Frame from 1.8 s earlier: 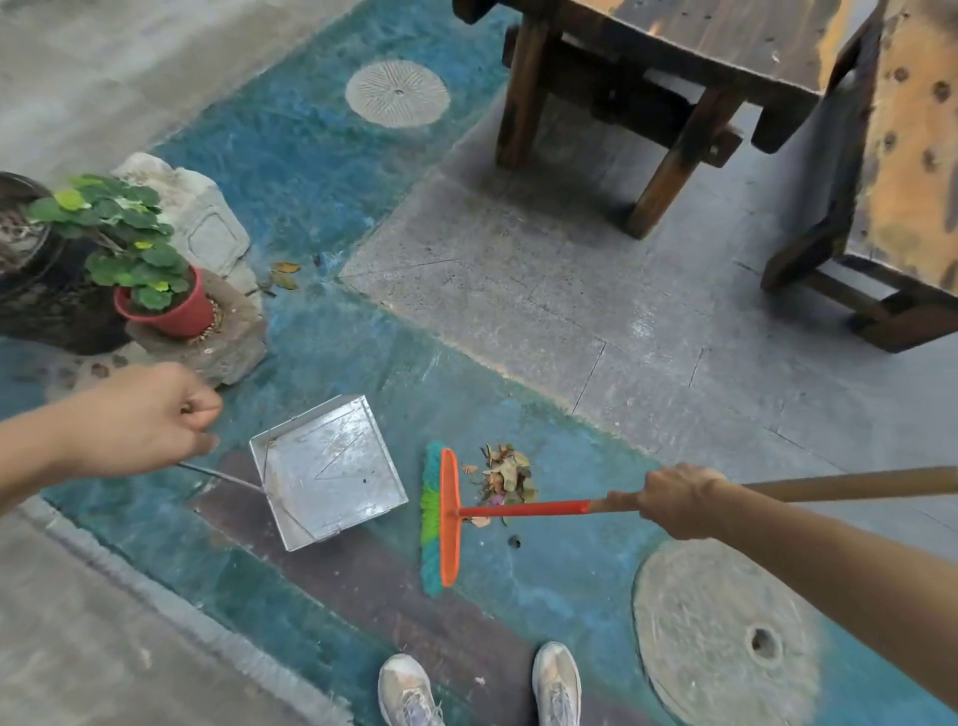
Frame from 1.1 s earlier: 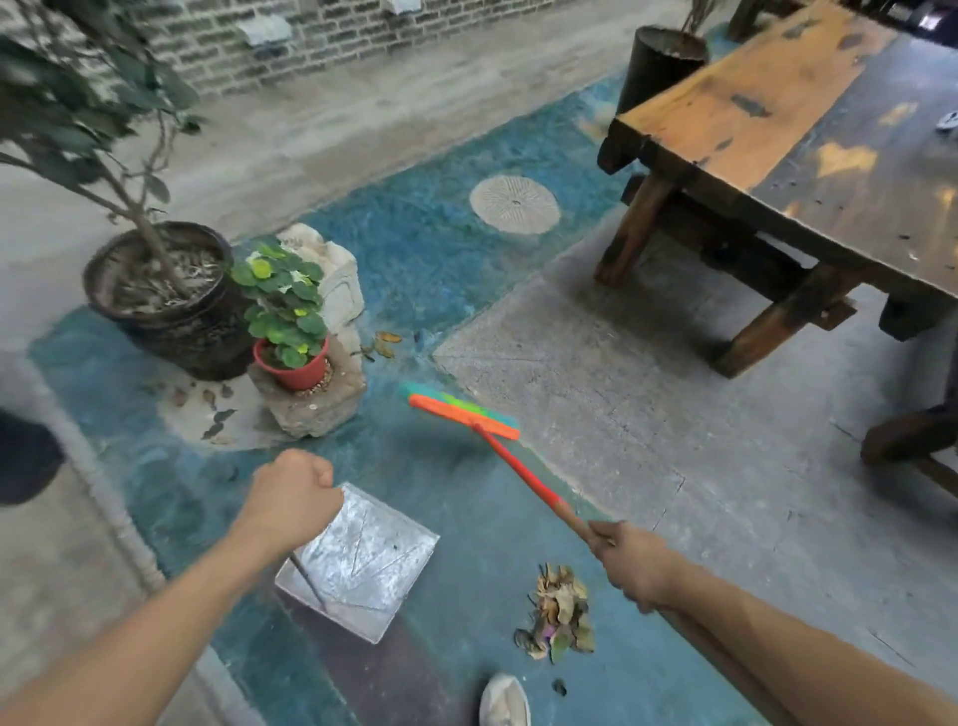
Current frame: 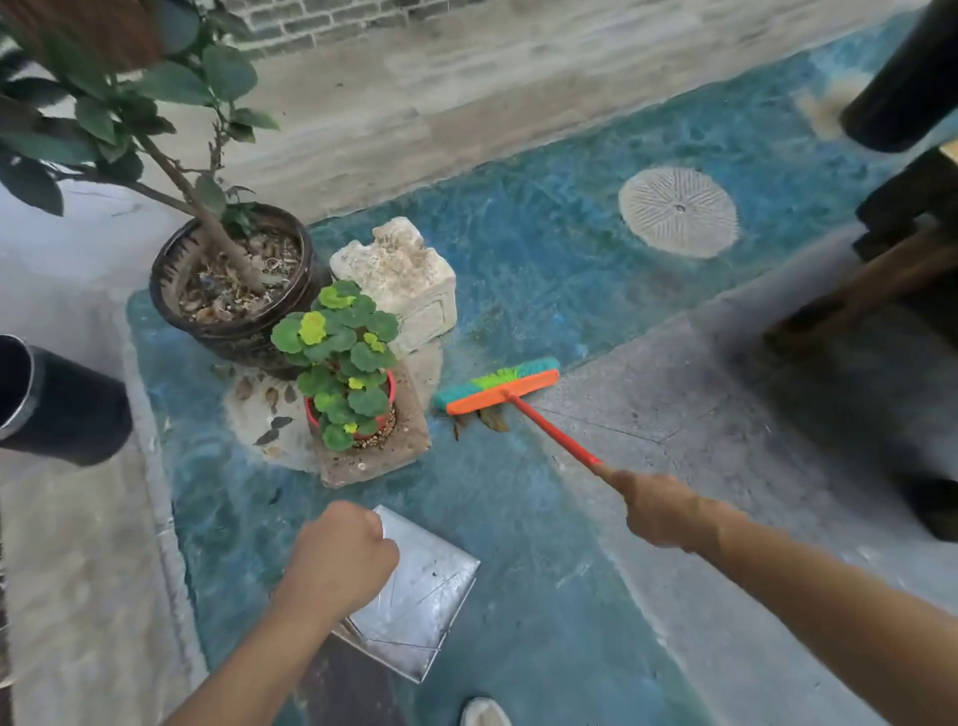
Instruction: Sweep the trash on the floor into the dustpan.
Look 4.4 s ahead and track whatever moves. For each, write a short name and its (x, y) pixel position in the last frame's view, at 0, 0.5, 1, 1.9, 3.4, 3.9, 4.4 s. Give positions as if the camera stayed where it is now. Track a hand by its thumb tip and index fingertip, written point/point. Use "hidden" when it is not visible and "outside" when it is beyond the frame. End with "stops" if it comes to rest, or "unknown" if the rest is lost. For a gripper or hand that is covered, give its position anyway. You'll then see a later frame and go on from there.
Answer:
orange broom with teal bristles and wooden handle: (551, 430) (547, 441) (560, 708) outside hidden hidden outside
long-handled metal dustpan: (409, 594) (397, 628) outside outside hidden hidden outside
left hand: (357, 553)/(354, 548) (344, 570)/(329, 580) outside outside unknown
right hand: (643, 502)/(594, 458) (614, 499)/(603, 484) outside outside unknown

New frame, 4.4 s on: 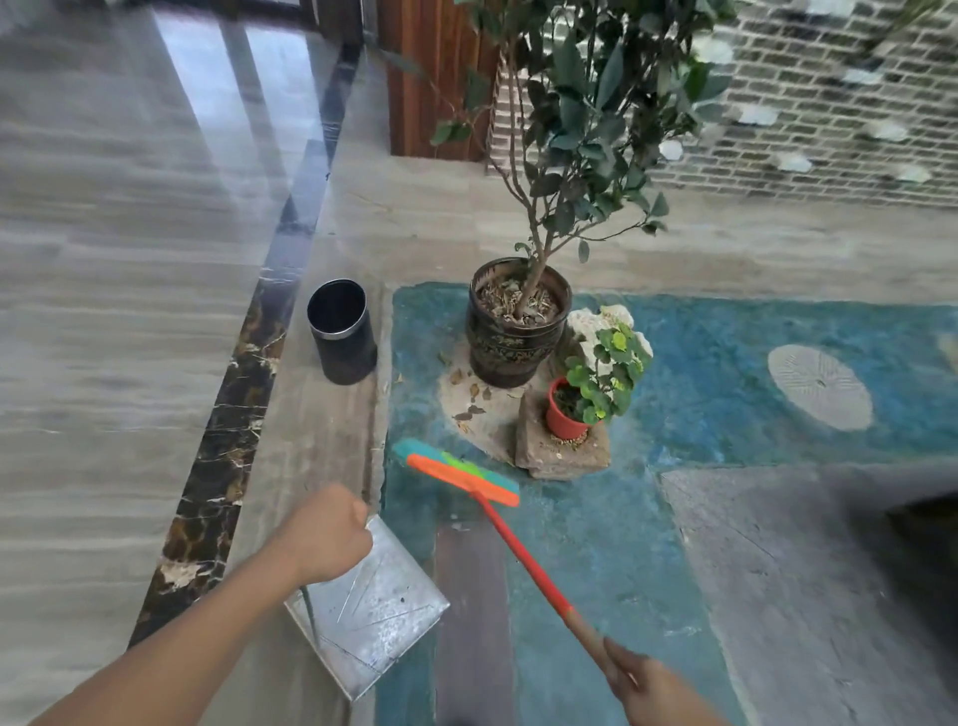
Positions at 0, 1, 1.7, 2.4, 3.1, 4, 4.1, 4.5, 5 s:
orange broom with teal bristles and wooden handle: (519, 549) (441, 360) (473, 375) (468, 407) (468, 443) (465, 412) (466, 415) (464, 372) (446, 355)
long-handled metal dustpan: (367, 608) (397, 416) (383, 423) (373, 423) (368, 425) (367, 405) (365, 402) (373, 401) (362, 404)
left hand: (342, 545)/(333, 540) (368, 412)/(366, 409) (363, 410)/(359, 403) (360, 400)/(354, 383) (348, 400)/(343, 386) (341, 380)/(336, 367) (343, 379)/(337, 363) (337, 388)/(331, 375) (329, 387)/(321, 373)
right hand: (580, 637)/(581, 619) (472, 399)/(469, 399) (502, 428)/(502, 431) (507, 460)/(496, 464) (500, 499)/(487, 505) (504, 468)/(494, 478) (515, 473)/(499, 480) (489, 419)/(487, 429) (478, 401)/(475, 413)

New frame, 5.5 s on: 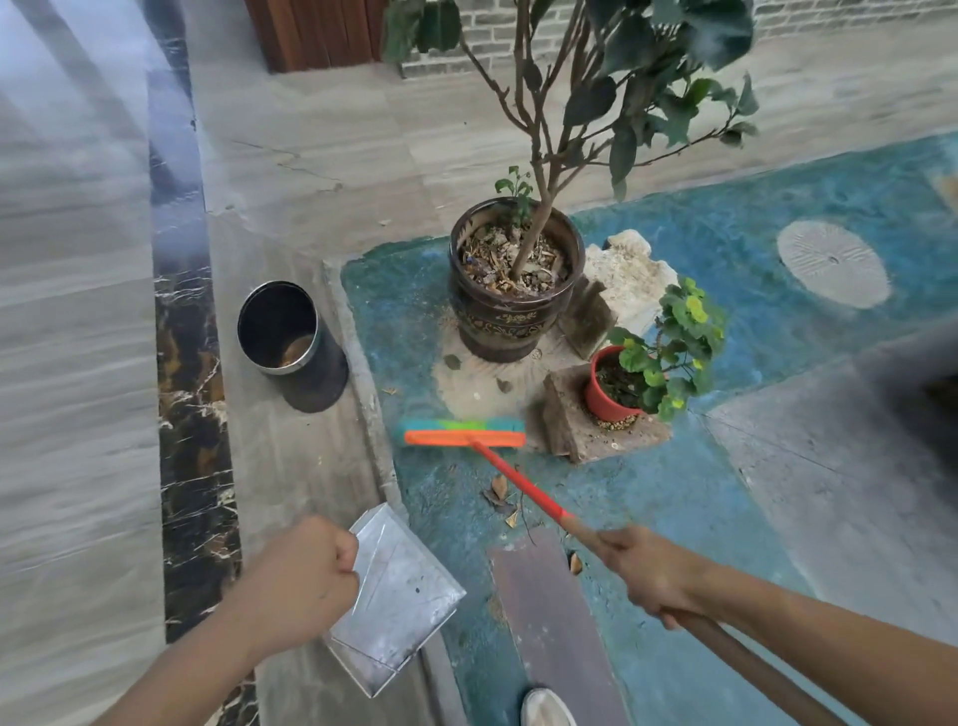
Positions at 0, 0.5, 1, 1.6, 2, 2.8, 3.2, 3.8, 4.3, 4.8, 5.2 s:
orange broom with teal bristles and wooden handle: (518, 479) (453, 396) (493, 423) (539, 427) (560, 567) (568, 599) (624, 678) (445, 402) (517, 465) (501, 424) (515, 427)
long-handled metal dustpan: (389, 597) (409, 573) (430, 571) (455, 584) (434, 636) (343, 718) (323, 694) (370, 605) (366, 625) (354, 600) (346, 610)
left hand: (334, 580)/(317, 577) (339, 578)/(325, 566) (361, 580)/(347, 567) (381, 605)/(374, 601) (363, 631)/(352, 623) (278, 640)/(255, 647) (257, 632)/(240, 641) (296, 609)/(288, 610) (289, 602)/(276, 594) (274, 627)/(268, 615) (264, 634)/(271, 641)
right hand: (613, 558)/(599, 558) (525, 460)/(519, 457) (568, 476)/(567, 485) (600, 496)/(598, 507) (661, 674)/(607, 658) (727, 721)/(677, 656) outside (493, 462)/(492, 474) (592, 572)/(586, 592) (537, 513)/(538, 510) (549, 516)/(550, 523)

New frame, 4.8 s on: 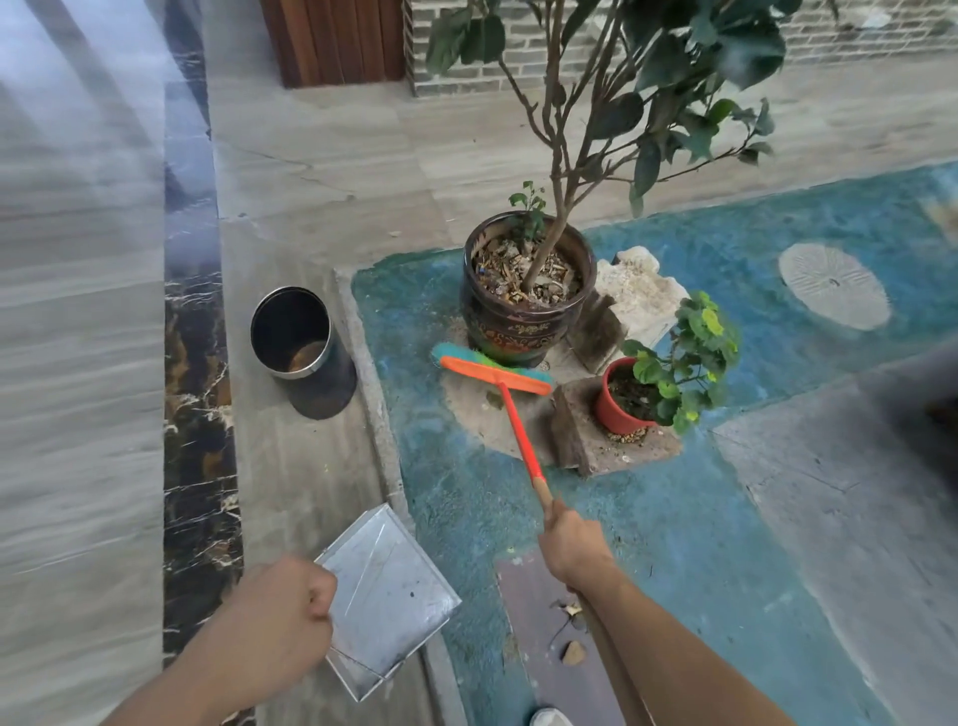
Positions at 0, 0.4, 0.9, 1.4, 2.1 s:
orange broom with teal bristles and wooden handle: (519, 430) (533, 434) (521, 420) (477, 411) (537, 447)
long-handled metal dustpan: (382, 600) (371, 612) (397, 595) (412, 553) (433, 608)
left hand: (301, 626)/(295, 614) (288, 634)/(296, 641) (317, 609)/(315, 595) (338, 566)/(330, 558) (348, 597)/(338, 582)
right hand: (557, 520)/(556, 518) (567, 523)/(568, 532) (563, 498)/(548, 493) (554, 491)/(546, 494) (597, 540)/(596, 564)

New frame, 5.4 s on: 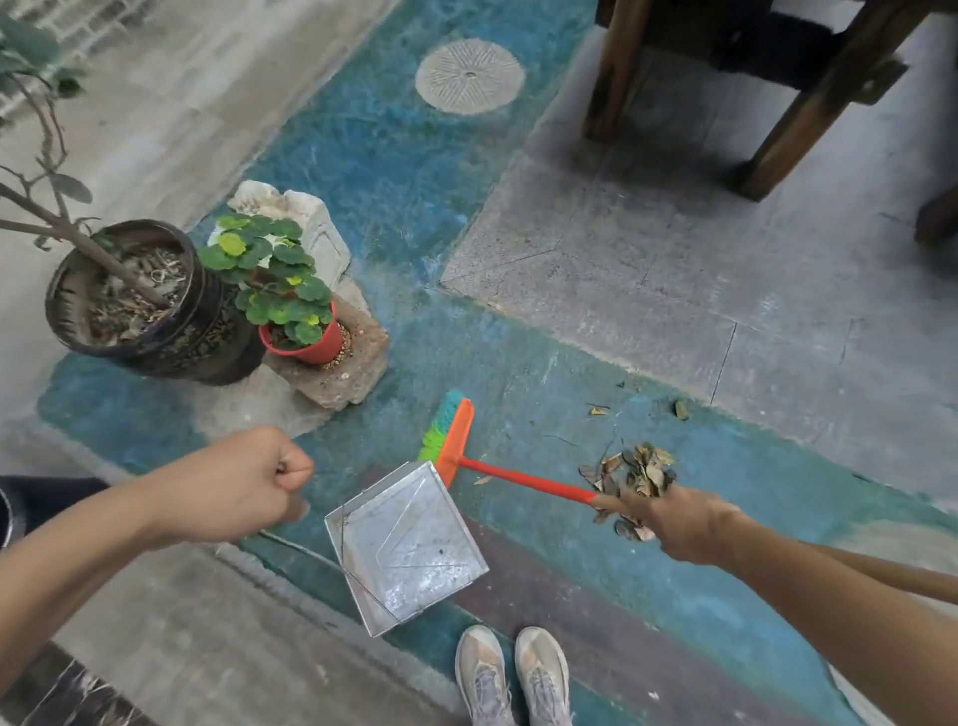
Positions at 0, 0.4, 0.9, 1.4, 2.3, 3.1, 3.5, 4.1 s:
orange broom with teal bristles and wooden handle: (524, 479) (713, 509) (739, 325) (771, 484) (753, 496) (703, 419) (742, 550) (818, 599)
long-handled metal dustpan: (406, 546) (474, 489) (551, 449) (613, 417) (610, 529) (586, 511) (582, 512) (607, 557)
pile of dry leaves: (635, 482) (670, 487) (742, 456) (734, 479) (691, 509) (691, 509) (689, 511) (714, 546)
left hand: (303, 509)/(264, 474) (380, 438)/(356, 401) unknown
right hand: (664, 521)/(612, 490) (903, 583)/(844, 536) (799, 409)/(769, 374) (828, 590)/(808, 530) (793, 620)/(782, 573) (745, 512)/(735, 494) (843, 725)/(811, 666) (794, 695)/(779, 689)

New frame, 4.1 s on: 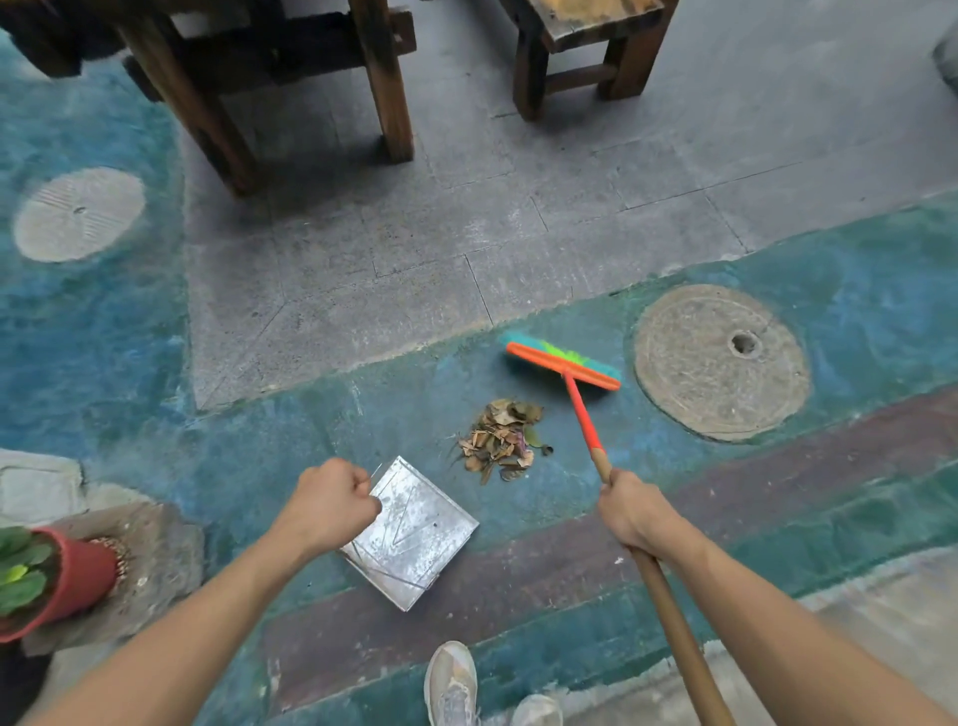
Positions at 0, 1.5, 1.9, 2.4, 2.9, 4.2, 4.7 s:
orange broom with teal bristles and wooden handle: (582, 412) (457, 455) (451, 539) (445, 429) (437, 496) (591, 487) (554, 642)
long-handled metal dustpan: (407, 531) (405, 522) (400, 530) (399, 533) (391, 529) (426, 548) (352, 605)
pile of dry leaves: (503, 439) (414, 512) (405, 517) (406, 526) (399, 526) (419, 534) (369, 580)
left hand: (360, 503)/(340, 502) (388, 451)/(359, 500) (390, 455)/(359, 501) (384, 463)/(352, 512) (379, 457)/(349, 505) (375, 500)/(329, 522) (313, 553)/(293, 548)
right hand: (612, 491)/(611, 494) (517, 528)/(510, 523) (567, 689)/(516, 643) (502, 492)/(499, 507) (539, 629)/(501, 599) (658, 558)/(639, 554) outside

